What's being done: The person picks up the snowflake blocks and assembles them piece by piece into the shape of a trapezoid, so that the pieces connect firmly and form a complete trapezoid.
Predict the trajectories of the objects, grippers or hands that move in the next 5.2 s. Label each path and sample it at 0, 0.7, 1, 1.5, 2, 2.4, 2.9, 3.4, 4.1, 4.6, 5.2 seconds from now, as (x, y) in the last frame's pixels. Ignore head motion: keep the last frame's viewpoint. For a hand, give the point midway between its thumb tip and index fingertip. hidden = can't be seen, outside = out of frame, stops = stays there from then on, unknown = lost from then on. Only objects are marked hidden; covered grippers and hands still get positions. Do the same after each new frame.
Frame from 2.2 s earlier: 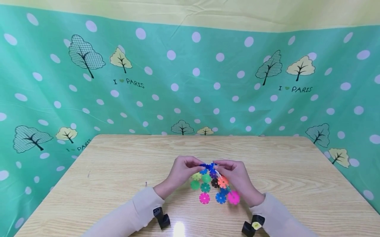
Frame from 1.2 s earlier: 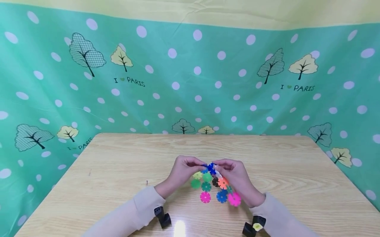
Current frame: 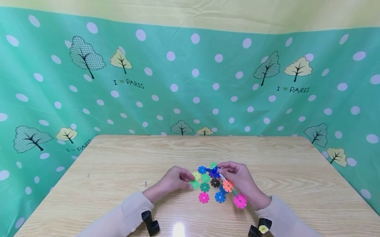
light green snowflake block: (195, 185) (194, 187) (194, 188) (191, 184) (195, 175) (200, 169) (201, 169) (203, 169) (204, 169) stops
left hand: (191, 185) (192, 188) (193, 190) (191, 187) (193, 174) (196, 167) (199, 166) (201, 167) (203, 168) stops

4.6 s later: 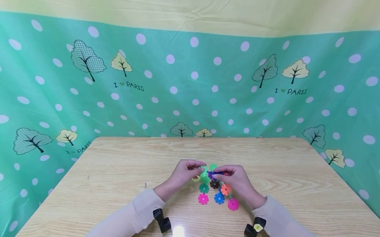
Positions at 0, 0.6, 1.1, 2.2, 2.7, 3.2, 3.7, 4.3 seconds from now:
yellow snowflake block: (196, 179) (196, 179) (196, 179) (196, 177) (195, 180) (193, 178) (196, 169) (200, 165)
left hand: (203, 169) (204, 169) (203, 170) (193, 178) (194, 182) (193, 181) (194, 169) (197, 166)

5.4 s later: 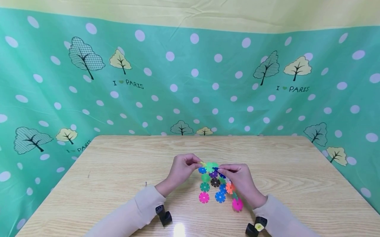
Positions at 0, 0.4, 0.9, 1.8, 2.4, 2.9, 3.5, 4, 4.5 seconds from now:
chain of multicolored snowflake blocks: (230, 187) (230, 190) (229, 191) (231, 191) (233, 192) (235, 192) (237, 190) stops
dark blue snowflake block: (216, 169) (216, 171) (218, 172) (219, 173) (222, 174) (225, 173) hidden hidden hidden
light green snowflake block: (210, 167) (211, 168) (211, 170) (211, 171) (215, 172) (218, 171) (220, 169) (221, 168) hidden
yellow snowflake block: (202, 164) (205, 164) (204, 165) (206, 168) (209, 169) (211, 167) (212, 167) (215, 167) (218, 165)

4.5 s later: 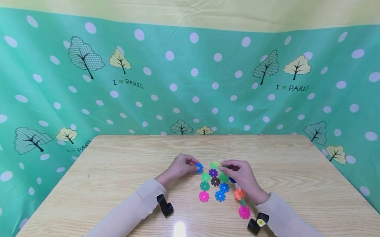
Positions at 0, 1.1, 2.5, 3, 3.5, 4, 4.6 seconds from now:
chain of multicolored snowflake blocks: (237, 188) (236, 188) (234, 190) (236, 193) (239, 195) (240, 199) (238, 202)
dark blue snowflake block: hidden hidden (229, 180) (230, 182) (235, 183) (236, 190) (235, 194)
light green snowflake block: hidden hidden (221, 175) (223, 176) (229, 177) (231, 183) (231, 186)
yellow snowflake block: (218, 165) (215, 165) (216, 168) (218, 170) (225, 171) (227, 175) (228, 178)
sky blue snowflake block: (199, 169) (206, 161) (210, 162) (212, 164) (219, 164) (222, 168) (223, 170)
left hand: (197, 169) (204, 160) (207, 161) (209, 164) (200, 180) (200, 195) (204, 199)

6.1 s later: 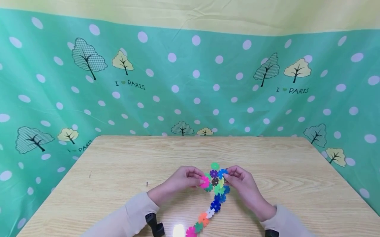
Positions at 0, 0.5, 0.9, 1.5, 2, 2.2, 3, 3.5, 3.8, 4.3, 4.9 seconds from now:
chain of multicolored snowflake blocks: (216, 207) (210, 204) (208, 205) (205, 206) (204, 207) (204, 206) (204, 210) (211, 211) stops
dark blue snowflake block: (217, 202) (212, 199) (210, 200) (208, 202) (207, 204) (207, 203) (206, 207) (214, 208) stops
light green snowflake block: (219, 190) (214, 189) (213, 193) (211, 196) (211, 198) (211, 198) (212, 200) (219, 201) stops
yellow snowflake block: (221, 182) (218, 184) (218, 187) (217, 192) (217, 195) (217, 196) (218, 197) (225, 198) stops
sky blue snowflake block: (223, 174) (220, 175) (221, 178) (221, 183) (221, 186) (221, 186) (224, 188) (230, 188) stops
pink snowflake block: (204, 182) (209, 182) (211, 184) (212, 187) (214, 190) (214, 191) (216, 191) (222, 191) stops
light green snowflake block: (208, 176) (208, 176) (208, 176) (208, 176) (208, 176) (208, 176) (208, 176) (208, 176) (206, 178) (206, 178) (201, 177)
left hand: (202, 182) (206, 182) (209, 183) (210, 186) (211, 188) (212, 188) (210, 188) (201, 177) (203, 176) (205, 179) (201, 181)
right hand: (223, 176) (220, 175) (220, 178) (221, 185) (220, 187) (220, 188) (220, 191) (227, 191) stops

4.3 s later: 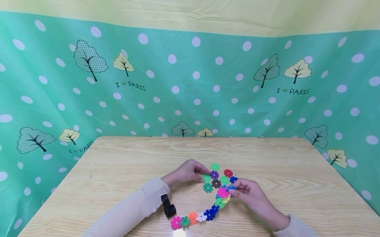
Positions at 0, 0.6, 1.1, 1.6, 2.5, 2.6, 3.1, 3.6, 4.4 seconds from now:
chain of multicolored snowflake blocks: (212, 213) (211, 213) (210, 209) (209, 208) (207, 204) (207, 204) (205, 206) (206, 206) (214, 210)
dark blue snowflake block: (215, 209) (214, 209) (213, 206) (212, 204) (210, 202) (210, 202) (208, 203) (209, 203) (217, 207)
light green snowflake block: (220, 203) (220, 202) (218, 199) (218, 198) (215, 197) (215, 197) (214, 198) (214, 197) (222, 201)
light green snowflake block: (206, 178) (201, 178) (193, 178) (203, 178) (211, 187) (211, 187) (210, 186) (211, 186) (220, 190)
left hand: (205, 179) (201, 182) (193, 179) (202, 179) (209, 190) (209, 190) (209, 190) (209, 187) (207, 188)
right hand: (229, 193) (228, 192) (226, 189) (226, 188) (225, 189) (225, 190) (224, 191) (218, 185) (224, 192)

